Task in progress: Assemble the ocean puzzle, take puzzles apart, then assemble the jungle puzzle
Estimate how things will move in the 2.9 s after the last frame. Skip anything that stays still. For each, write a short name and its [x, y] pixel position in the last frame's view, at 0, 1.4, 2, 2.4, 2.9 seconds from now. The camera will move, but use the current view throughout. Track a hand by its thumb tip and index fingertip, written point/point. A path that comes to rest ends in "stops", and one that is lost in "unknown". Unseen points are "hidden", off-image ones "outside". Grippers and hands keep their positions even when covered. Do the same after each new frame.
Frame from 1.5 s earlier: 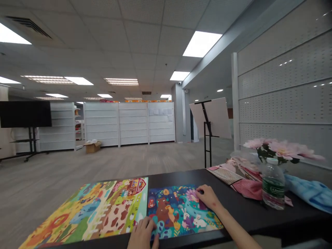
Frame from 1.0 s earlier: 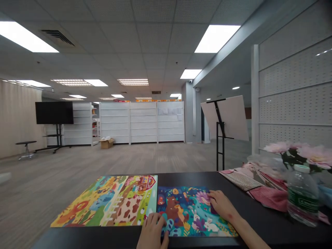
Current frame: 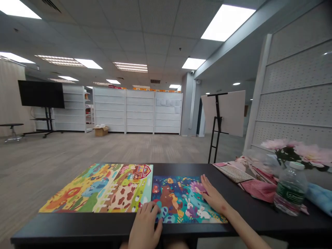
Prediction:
dark blue forest animal puzzle: [184, 198] [214, 189] [201, 188] [219, 188] [204, 187]
farm puzzle with cow and red barn: [129, 187] [131, 188] [157, 190] [160, 190] [160, 190]
yellow puzzle with lion and elephant: [86, 187] [86, 187] [86, 187] [88, 187] [116, 188]
left hand: [159, 217]/[162, 216] [133, 204]/[131, 191] [167, 207]/[162, 195] [102, 196]/[100, 187] [136, 200]/[131, 190]
right hand: [202, 191]/[201, 178] [215, 201]/[221, 194] [179, 201]/[186, 190] [206, 201]/[209, 191] [183, 202]/[191, 191]

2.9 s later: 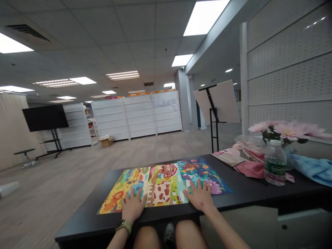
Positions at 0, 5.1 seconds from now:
dark blue forest animal puzzle: [201, 176] [208, 180]
left hand: [145, 196]/[140, 189] [169, 198]/[170, 186]
right hand: [185, 191]/[192, 181] [169, 193]/[163, 181]

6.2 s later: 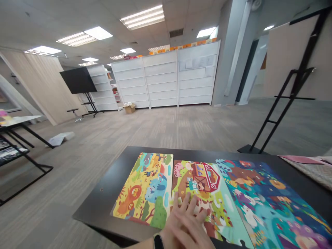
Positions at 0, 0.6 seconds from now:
left hand: [203, 231]/[207, 210] [207, 240]/[201, 211]
right hand: [177, 238]/[168, 224] [215, 239]/[209, 219]

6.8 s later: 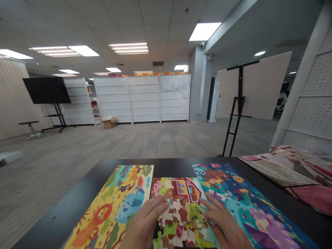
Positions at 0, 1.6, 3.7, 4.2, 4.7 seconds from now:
farm puzzle with cow and red barn: [179, 211] [180, 225] hidden hidden [184, 215]
left hand: [160, 218]/[169, 208] outside/[183, 246] unknown

